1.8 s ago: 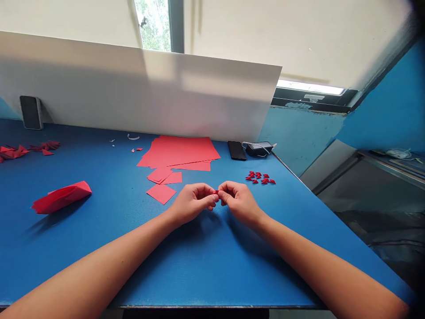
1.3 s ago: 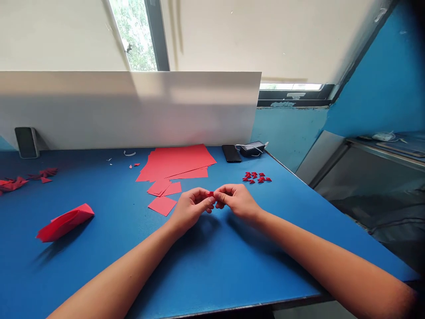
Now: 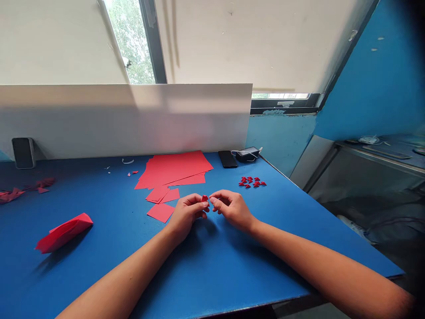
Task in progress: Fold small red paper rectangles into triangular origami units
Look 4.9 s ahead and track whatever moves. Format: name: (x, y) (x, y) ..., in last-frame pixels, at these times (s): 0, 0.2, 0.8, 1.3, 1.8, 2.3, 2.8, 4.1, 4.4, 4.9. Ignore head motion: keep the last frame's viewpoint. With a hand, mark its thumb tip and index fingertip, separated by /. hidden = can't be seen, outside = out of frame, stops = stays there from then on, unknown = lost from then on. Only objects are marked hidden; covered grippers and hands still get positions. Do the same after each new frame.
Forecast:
left hand: (209, 203)/(207, 206) (208, 209)/(207, 211) (212, 205)/(212, 207) (206, 204)/(206, 211) (209, 206)/(211, 198) (210, 203)/(211, 205) (208, 202)/(209, 203) (208, 204)/(211, 200) (208, 204)/(208, 197) (208, 203)/(209, 196)

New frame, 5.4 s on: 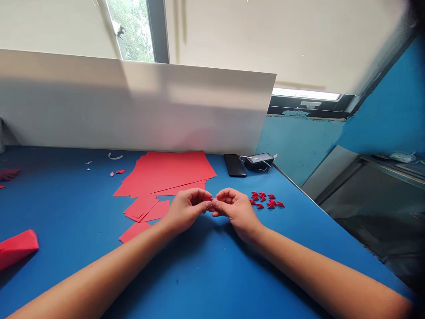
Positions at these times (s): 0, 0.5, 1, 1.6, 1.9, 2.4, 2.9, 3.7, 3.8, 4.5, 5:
left hand: (216, 203)/(213, 201) (211, 203)/(210, 201) (211, 201)/(208, 200) (211, 204)/(213, 200) (213, 204)/(213, 199) (211, 203)/(212, 196) (211, 204)/(212, 212) (210, 206)/(211, 210) (209, 206)/(210, 210) (212, 207)/(209, 214) (209, 207)/(213, 206)
right hand: (211, 201)/(218, 199) (211, 202)/(216, 201) (212, 198)/(224, 200) (212, 199)/(229, 201) (213, 199)/(228, 202) (212, 200)/(228, 203) (212, 199)/(225, 204) (213, 200)/(228, 204) (213, 200)/(227, 204) (215, 204)/(228, 207) (214, 205)/(217, 202)

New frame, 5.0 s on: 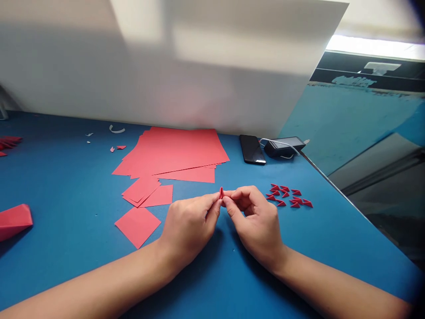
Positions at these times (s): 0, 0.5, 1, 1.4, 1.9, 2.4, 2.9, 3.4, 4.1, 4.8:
small folded red origami unit: (221, 194) (222, 196) (221, 200) (218, 203) (217, 208) (217, 212) (216, 205) (216, 205) (222, 207) (222, 208)
left hand: (218, 202)/(223, 200) (217, 199)/(218, 187) (220, 196)/(221, 204) (216, 200)/(215, 210) (218, 205)/(215, 218) (218, 205)/(213, 226) (217, 194)/(213, 217) (215, 192)/(208, 215) (220, 212)/(216, 221) (218, 210)/(217, 216)
right hand: (225, 202)/(229, 199) (225, 197)/(240, 197) (224, 201)/(245, 200) (220, 205)/(235, 199) (222, 205)/(241, 207) (218, 208)/(222, 217) (220, 205)/(215, 201) (219, 211)/(215, 206) (221, 207)/(219, 213) (223, 212)/(225, 221)

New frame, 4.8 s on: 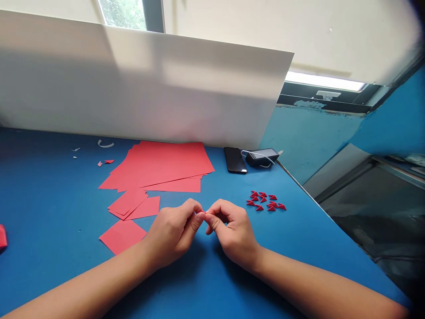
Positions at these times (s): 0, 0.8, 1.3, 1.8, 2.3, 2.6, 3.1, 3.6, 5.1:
small folded red origami unit: (204, 214) (202, 213) (203, 214) (204, 210) (201, 211) (204, 214) (208, 214) (205, 214) (208, 223)
left hand: (200, 216)/(200, 222) (198, 210)/(200, 222) (200, 211)/(202, 219) (203, 210)/(204, 213) (201, 210)/(197, 219) (204, 216)/(202, 219) (209, 219)/(208, 217) (206, 215)/(208, 216) (210, 225)/(202, 241)
right hand: (204, 217)/(207, 226) (204, 215)/(202, 221) (206, 216)/(204, 222) (205, 211)/(205, 215) (200, 212)/(201, 217) (208, 216)/(203, 221) (210, 221)/(208, 229) (208, 219)/(206, 221) (206, 220)/(206, 231)

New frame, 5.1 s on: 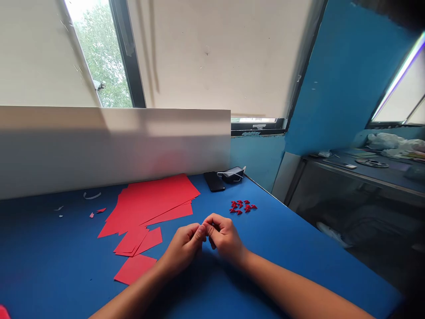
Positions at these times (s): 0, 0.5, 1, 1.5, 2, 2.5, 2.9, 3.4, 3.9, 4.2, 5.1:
small folded red origami unit: (205, 226) (201, 227) (202, 227) (200, 222) (203, 222) (203, 228) (201, 228) (201, 226) (202, 220) (218, 202) (253, 201)
left hand: (206, 225)/(203, 242) (201, 221)/(197, 244) (202, 222)/(200, 241) (199, 217)/(205, 230) (203, 223)/(208, 225) (203, 223)/(200, 243) (202, 224)/(194, 242) (197, 216)/(197, 236) (202, 222)/(203, 221) (201, 223)/(201, 212) (203, 232)/(209, 229)
right hand: (203, 223)/(205, 233) (203, 223)/(202, 238) (205, 221)/(204, 235) (203, 222)/(206, 228) (203, 225)/(204, 239) (203, 228)/(207, 241) (201, 229)/(203, 241) (204, 223)/(205, 233) (205, 220)/(205, 226) (223, 203)/(220, 203) (256, 199)/(256, 195)

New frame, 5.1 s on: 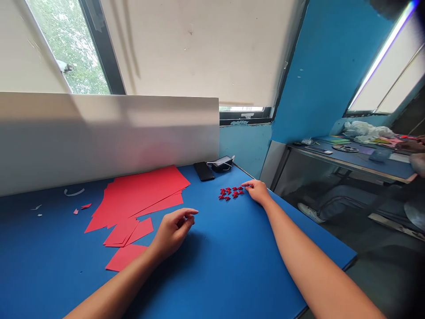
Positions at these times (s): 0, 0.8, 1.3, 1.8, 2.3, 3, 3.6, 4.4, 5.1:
small red paper rectangle: (121, 233) (121, 233) (127, 236) (135, 235) (135, 234) (155, 228) (162, 231) (186, 198) (189, 206)
left hand: (193, 219)/(199, 216) (128, 238)/(114, 220) (129, 241)/(132, 232) (130, 242)/(142, 230) (130, 238)/(141, 229) (146, 239)/(157, 227) (158, 241)/(168, 230) (183, 211)/(188, 196) (186, 199)/(189, 204)
right hand: (244, 186)/(244, 183) (251, 186)/(249, 181) (254, 185)/(254, 177) (239, 188)/(232, 182) (254, 180)/(257, 176) (260, 181)/(261, 185) (228, 185)/(234, 194) (188, 195)/(191, 185) (191, 202)/(188, 200)

